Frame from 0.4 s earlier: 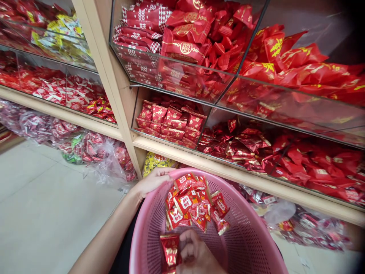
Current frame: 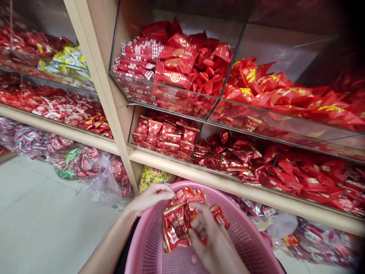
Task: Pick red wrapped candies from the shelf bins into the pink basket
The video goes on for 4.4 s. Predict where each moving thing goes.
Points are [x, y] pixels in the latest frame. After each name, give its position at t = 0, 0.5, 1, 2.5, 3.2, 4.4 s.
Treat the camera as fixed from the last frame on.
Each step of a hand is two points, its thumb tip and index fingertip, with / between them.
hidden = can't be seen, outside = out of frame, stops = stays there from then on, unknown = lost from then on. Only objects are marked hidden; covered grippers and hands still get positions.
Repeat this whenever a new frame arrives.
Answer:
pink plastic basket: [197, 240] [196, 230] [196, 231] [201, 244] [198, 243] [201, 228]
dark red gold-edged candy packet: [179, 219] [172, 209] [170, 213] [168, 273] [167, 265] hidden
left hand: [174, 196]/[176, 200] [171, 200]/[169, 201] [171, 198]/[166, 202] [172, 201]/[178, 196] [172, 200]/[177, 197] [171, 194]/[175, 194]
right hand: [190, 235]/[187, 208] [185, 220]/[177, 198] [181, 216]/[184, 206] outside/[169, 270] [179, 268]/outside [253, 156]/[245, 144]

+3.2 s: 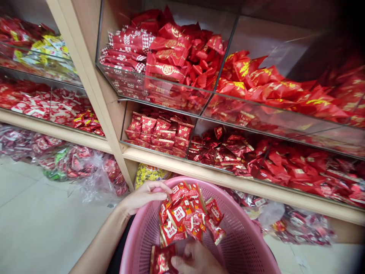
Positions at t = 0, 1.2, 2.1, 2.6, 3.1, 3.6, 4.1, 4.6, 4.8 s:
pink plastic basket: [194, 236] [196, 222] [192, 236] [195, 239] [197, 236] [195, 226] [197, 228] [195, 221] [195, 219]
dark red gold-edged candy packet: hidden hidden [203, 207] [177, 240] [167, 256] [169, 245] [169, 245] [169, 245] hidden
right hand: [176, 261]/[189, 272] [245, 150]/[238, 139] [206, 211]/[201, 190] [185, 257]/[173, 221] [170, 247]/[160, 250] [186, 217]/[180, 216] [229, 154]/[241, 151] [225, 153]/[233, 148] [230, 157]/[235, 144]

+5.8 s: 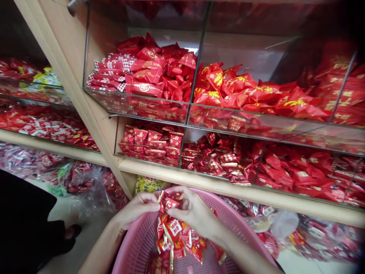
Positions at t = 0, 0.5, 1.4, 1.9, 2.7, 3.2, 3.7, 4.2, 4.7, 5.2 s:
pink plastic basket: [191, 242] [188, 247] [194, 252] [192, 245] [193, 235] [192, 237] [190, 247] [192, 248] [193, 250] [192, 251]
dark red gold-edged candy packet: [171, 202] [169, 206] [163, 263] [166, 256] hidden hidden hidden hidden hidden hidden
dark red gold-edged candy packet: hidden hidden hidden hidden [236, 176] [230, 178] [227, 206] [190, 225] [181, 223] [162, 242]
right hand: [170, 212]/[169, 194] [177, 206]/[183, 208] [158, 248]/[170, 249] [171, 238]/[177, 250] [245, 174]/[254, 179] [226, 186]/[231, 190] [212, 212]/[207, 207] [177, 240]/[176, 230] [180, 222]/[181, 247] [163, 234]/[169, 241]

